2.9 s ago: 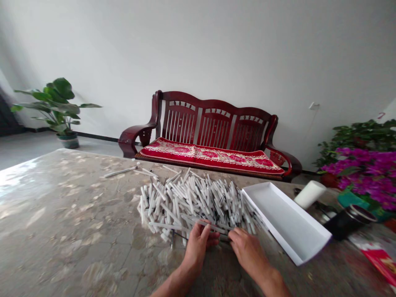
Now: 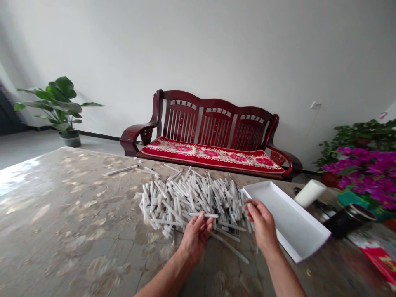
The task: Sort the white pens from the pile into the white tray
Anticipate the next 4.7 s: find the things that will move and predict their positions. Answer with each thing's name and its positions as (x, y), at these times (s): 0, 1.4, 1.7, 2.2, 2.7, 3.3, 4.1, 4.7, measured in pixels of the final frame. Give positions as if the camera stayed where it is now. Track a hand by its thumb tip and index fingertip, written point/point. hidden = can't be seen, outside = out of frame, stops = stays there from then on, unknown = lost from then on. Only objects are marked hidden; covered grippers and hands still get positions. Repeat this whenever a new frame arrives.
left hand: (205, 213)/(203, 216) (208, 213)/(205, 214) (209, 213)/(206, 214) (211, 213)/(207, 215) (211, 213)/(207, 214) (205, 205)/(202, 208) (206, 205)/(202, 211) (210, 209)/(207, 214)
right hand: (247, 204)/(244, 202) (228, 217)/(227, 215) (225, 217)/(224, 215) (224, 218)/(222, 217) (225, 214)/(222, 225) (218, 207)/(214, 214) (218, 208)/(215, 212) (222, 209)/(219, 219)

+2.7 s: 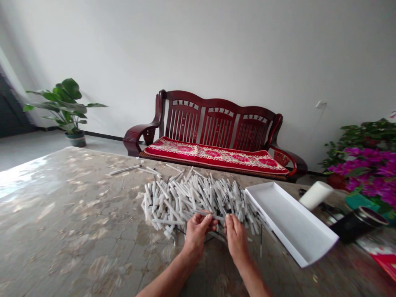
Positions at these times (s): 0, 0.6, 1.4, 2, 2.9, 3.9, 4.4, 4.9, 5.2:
white pen: (211, 216) (205, 209) (208, 210) (212, 214) (211, 229) (204, 208) stops
left hand: (213, 214)/(209, 215) (206, 206)/(204, 209) (208, 206)/(204, 212) (212, 210)/(208, 215) (217, 218)/(218, 230) (207, 205)/(204, 206) stops
right hand: (227, 215)/(224, 226) (220, 208)/(216, 215) (220, 209)/(217, 213) (224, 211)/(221, 220) (227, 210)/(222, 218) (247, 211)/(243, 211) (223, 211)/(222, 208) (221, 211)/(219, 208) (221, 212)/(218, 211)

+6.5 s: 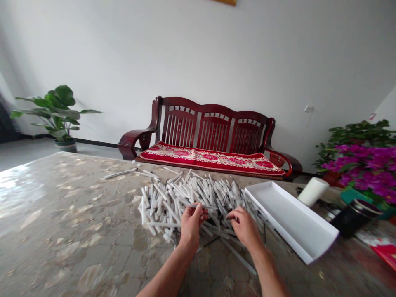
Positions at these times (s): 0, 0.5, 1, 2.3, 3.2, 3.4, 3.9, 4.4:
white tray: (291, 219) (291, 219) (291, 219) (291, 219) (291, 219) (291, 219) (288, 214) (308, 246)
white pen: (201, 206) (202, 207) (208, 208) (211, 210) (252, 198) (283, 204) hidden hidden
left hand: (204, 203)/(200, 205) (205, 203)/(201, 206) (207, 205)/(204, 207) (210, 208)/(206, 208) (227, 223)/(223, 222) (228, 224)/(225, 224) stops
right hand: (234, 220)/(226, 220) (228, 226)/(223, 225) (226, 209)/(226, 207) (224, 209)/(225, 210) (266, 191)/(261, 193) (284, 191)/(280, 195) (285, 233)/(283, 232) (278, 254)/(269, 253)

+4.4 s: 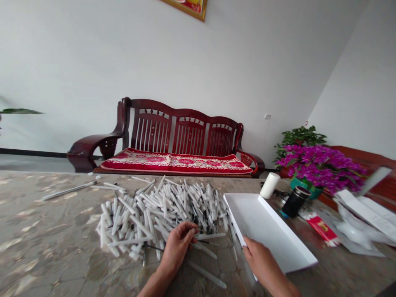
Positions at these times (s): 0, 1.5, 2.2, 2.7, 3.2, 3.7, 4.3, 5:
white pen: hidden hidden (166, 224) (177, 230) (186, 229) (173, 221) stops
thin black pen refill: hidden hidden hidden hidden hidden (195, 230) (204, 221) (202, 221)
left hand: (197, 228)/(196, 230) (185, 240)/(189, 236) (168, 218)/(174, 221) (178, 222)/(184, 232) (188, 229)/(192, 233) (177, 224)/(182, 216) (178, 224)/(183, 217) (180, 224)/(185, 218)
right hand: (245, 244)/(238, 245) (215, 227)/(210, 224) (207, 231)/(202, 230) (200, 238)/(198, 237) (204, 239)/(201, 236) (207, 230)/(204, 232) (219, 222)/(214, 223) (222, 221)/(217, 222)

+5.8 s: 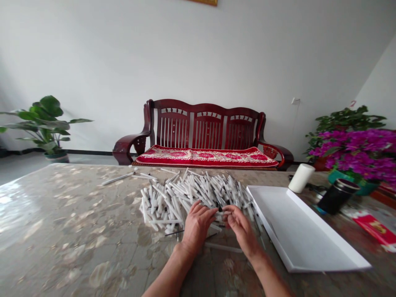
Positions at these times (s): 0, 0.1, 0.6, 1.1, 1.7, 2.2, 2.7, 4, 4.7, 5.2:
white pen: (218, 213) (217, 213) (219, 211) (212, 213) (192, 209) (194, 208) (194, 210) (200, 208) (203, 209) (208, 210)
left hand: (214, 216)/(219, 210) (212, 215)/(218, 205) (216, 217)/(218, 209) (209, 206)/(209, 212) (194, 200)/(193, 205) (197, 199)/(195, 207) (198, 200)/(196, 207) (210, 207)/(205, 207) (211, 206)/(208, 207) (215, 208)/(210, 209)
right hand: (228, 215)/(222, 211) (231, 212)/(221, 212) (231, 212)/(227, 210) (224, 215)/(218, 212) (210, 215)/(206, 216) (207, 214)/(206, 219) (213, 216)/(209, 220) (217, 209)/(216, 208) (217, 209)/(216, 209) (221, 207)/(218, 215)

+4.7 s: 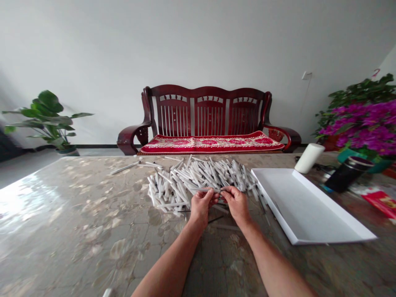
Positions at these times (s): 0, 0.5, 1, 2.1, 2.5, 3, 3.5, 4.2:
white pen: (208, 191) (212, 192) (210, 192) (210, 193) (212, 192) (212, 211) (192, 188) (198, 190)
left hand: (216, 189)/(213, 190) (219, 190)/(215, 191) (218, 190)/(214, 192) (219, 190)/(216, 194) (222, 192)/(218, 194) (218, 193)/(218, 205) (196, 181)/(194, 185) (206, 184)/(203, 186)
right hand: (222, 190)/(221, 191) (225, 189)/(222, 196) (224, 191)/(223, 195) (224, 189)/(225, 200) (225, 187)/(228, 199) (227, 187)/(223, 196) (231, 195)/(221, 190) (236, 201)/(230, 199)

